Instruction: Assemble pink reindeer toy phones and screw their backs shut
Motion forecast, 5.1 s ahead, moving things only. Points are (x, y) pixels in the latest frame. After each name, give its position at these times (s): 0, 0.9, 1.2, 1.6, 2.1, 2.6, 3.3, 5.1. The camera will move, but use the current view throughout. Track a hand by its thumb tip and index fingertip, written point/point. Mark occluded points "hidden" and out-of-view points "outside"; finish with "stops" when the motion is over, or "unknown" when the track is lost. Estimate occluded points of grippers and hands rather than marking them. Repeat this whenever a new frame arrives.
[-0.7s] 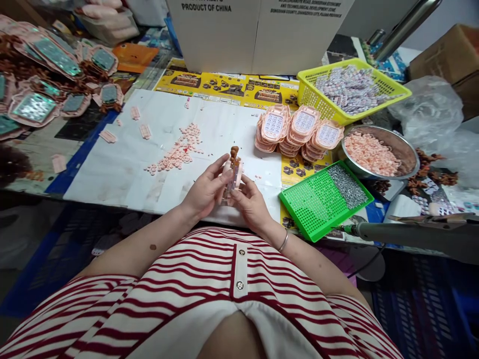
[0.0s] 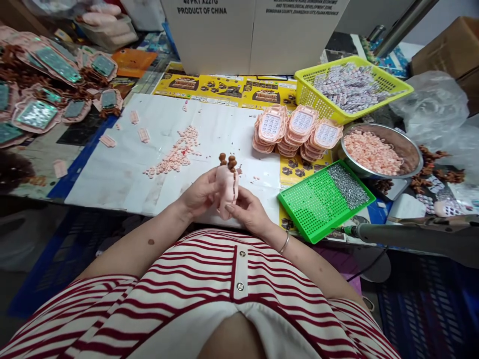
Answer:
pink reindeer phone shell with antlers: (226, 187) (228, 189) (234, 192) (231, 199) (223, 195) (258, 220) (257, 216) (257, 221)
grey electric screwdriver: (421, 237) (421, 237) (421, 237) (421, 237) (421, 237) (424, 229) (429, 219) hidden
left hand: (231, 178)/(235, 164) (226, 185)/(223, 176) (231, 191)/(231, 175) (235, 202)/(236, 191) (219, 181)/(227, 175) (266, 216)/(269, 208) (267, 210)/(268, 201) (267, 221)/(268, 210)
right hand: (225, 203)/(223, 187) (233, 200)/(232, 186) (236, 200)/(236, 195) (235, 201)/(233, 198) (224, 222)/(230, 198) unknown

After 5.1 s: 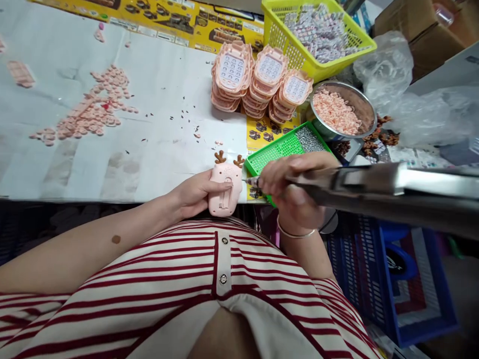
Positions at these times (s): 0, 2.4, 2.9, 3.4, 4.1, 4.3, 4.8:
pink reindeer phone shell with antlers: (225, 187) (222, 185) (219, 175) stops
grey electric screwdriver: hidden (383, 189) (383, 170) (377, 170) (355, 197) (347, 195) (397, 198)
left hand: (236, 185)/(238, 174) (233, 179)/(234, 170) (224, 166)/(229, 160) (222, 162)/(225, 158) stops

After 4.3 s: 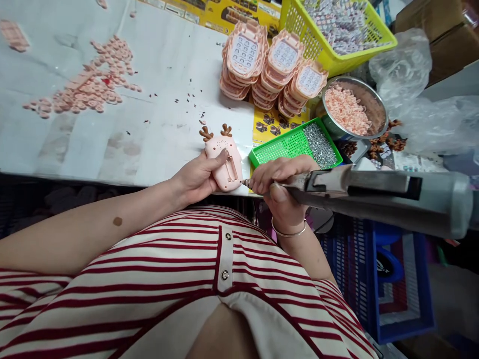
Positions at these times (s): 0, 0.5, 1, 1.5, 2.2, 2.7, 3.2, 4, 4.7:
pink reindeer phone shell with antlers: (224, 163) (225, 163) (223, 164) (224, 161) (225, 159) (224, 162) (204, 159) hidden hidden
grey electric screwdriver: (363, 192) (412, 200) (395, 172) (395, 195) (343, 211) (397, 224) (465, 251) hidden hidden
left hand: (231, 150)/(232, 146) (229, 153)/(230, 145) (228, 153)/(230, 145) (228, 148)/(229, 142) (228, 147)/(228, 140) (231, 150)/(232, 146) (207, 168)/(219, 144) unknown
right hand: (267, 191)/(275, 180) (338, 183)/(335, 173) (330, 155)/(332, 151) (343, 176)/(342, 170) (234, 204)/(248, 192) (282, 223)/(293, 196) unknown

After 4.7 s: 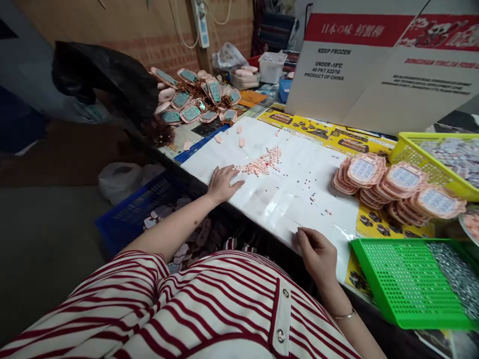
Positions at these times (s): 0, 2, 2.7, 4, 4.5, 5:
pile of pink shells with circuit boards: (193, 98) (197, 95) (204, 93) hidden hidden (226, 122)
left hand: (241, 181)/(239, 172) (192, 83)/(176, 82) (211, 112)/(219, 107) unknown
right hand: (299, 230)/(297, 230) (251, 179)/(248, 181) (250, 175)/(249, 182) (251, 182)/(249, 183) (250, 180)/(247, 184) (248, 179)/(247, 185)

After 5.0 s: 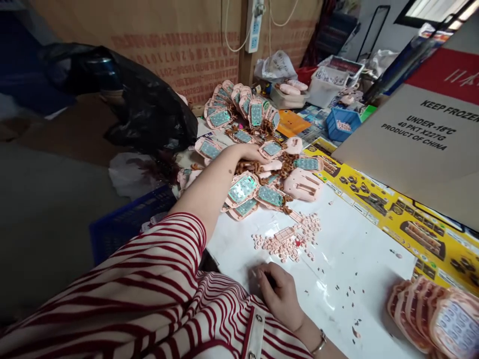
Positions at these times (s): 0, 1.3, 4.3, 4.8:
bunch of brown antler pieces: hidden (185, 150) (204, 228) (210, 239)
left hand: (270, 166)/(266, 162) (201, 150)/(179, 135) unknown
right hand: (260, 270)/(256, 276) (212, 198)/(208, 194) (212, 226)/(218, 204) (216, 236)/(218, 214)

